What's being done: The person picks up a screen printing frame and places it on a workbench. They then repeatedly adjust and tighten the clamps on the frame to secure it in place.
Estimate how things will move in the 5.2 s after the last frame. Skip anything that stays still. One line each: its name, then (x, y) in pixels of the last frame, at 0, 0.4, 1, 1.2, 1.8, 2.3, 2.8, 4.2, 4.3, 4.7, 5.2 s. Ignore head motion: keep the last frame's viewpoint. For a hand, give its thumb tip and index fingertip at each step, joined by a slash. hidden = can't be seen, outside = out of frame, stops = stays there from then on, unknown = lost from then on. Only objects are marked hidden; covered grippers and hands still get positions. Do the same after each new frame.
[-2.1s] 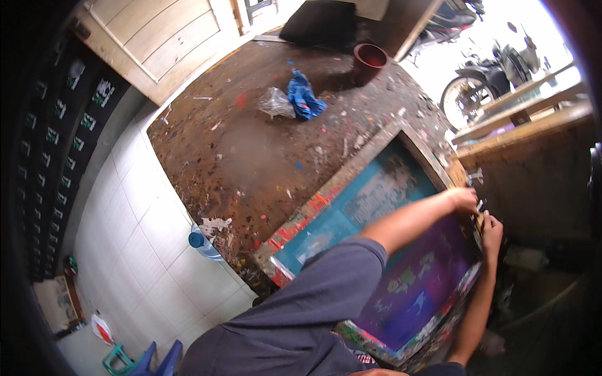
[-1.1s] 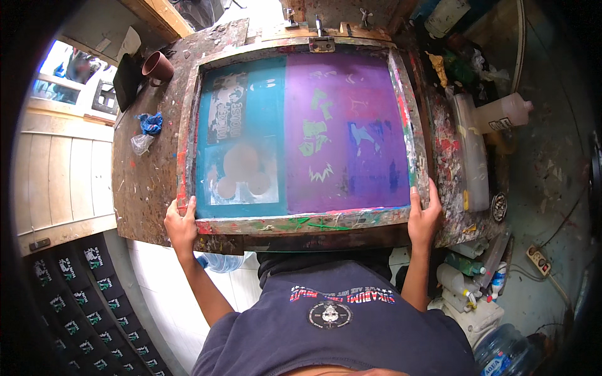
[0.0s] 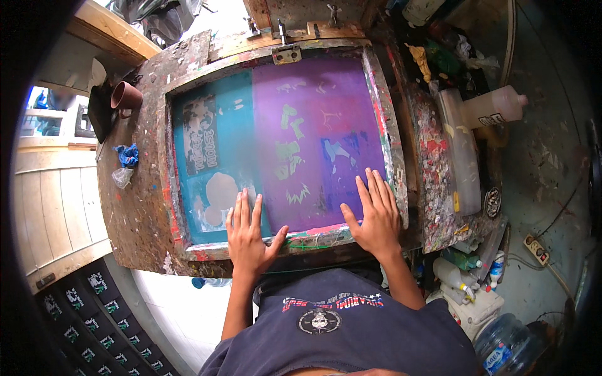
left hand: (285, 228)/(259, 197) (283, 252)/(275, 223) (279, 255)/(270, 238) (281, 250)/(274, 235) (281, 250)/(274, 235) (284, 252)/(274, 236) (283, 250)/(276, 234) (283, 249)/(279, 237) (283, 250)/(279, 237) (288, 253)/(282, 237) (285, 87)/(271, 55)
right hand: (347, 205)/(362, 177) (384, 203)/(401, 178) (395, 197)/(409, 183) (390, 196)/(406, 182) (392, 195)/(407, 181) (394, 195)/(410, 181) (393, 194)/(408, 181) (394, 195)/(408, 183) (394, 195)/(408, 183) (394, 185)/(408, 172) (292, 28)/(305, 32)

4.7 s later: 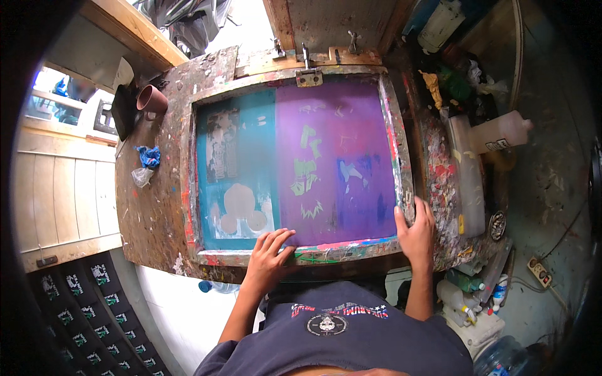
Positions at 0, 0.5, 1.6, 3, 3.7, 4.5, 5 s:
left hand: (298, 265)/(294, 249) (306, 108)/(295, 77) (302, 81)/(305, 63) (303, 80)/(307, 62) (304, 81)/(307, 60) (299, 79)/(302, 63) (299, 84)/(301, 61)
right hand: (402, 206)/(416, 194) (314, 52)/(327, 56) (307, 51)/(318, 54) (310, 46)/(314, 58) (311, 43)/(314, 53) (310, 44)/(319, 54) (302, 47)/(308, 57)

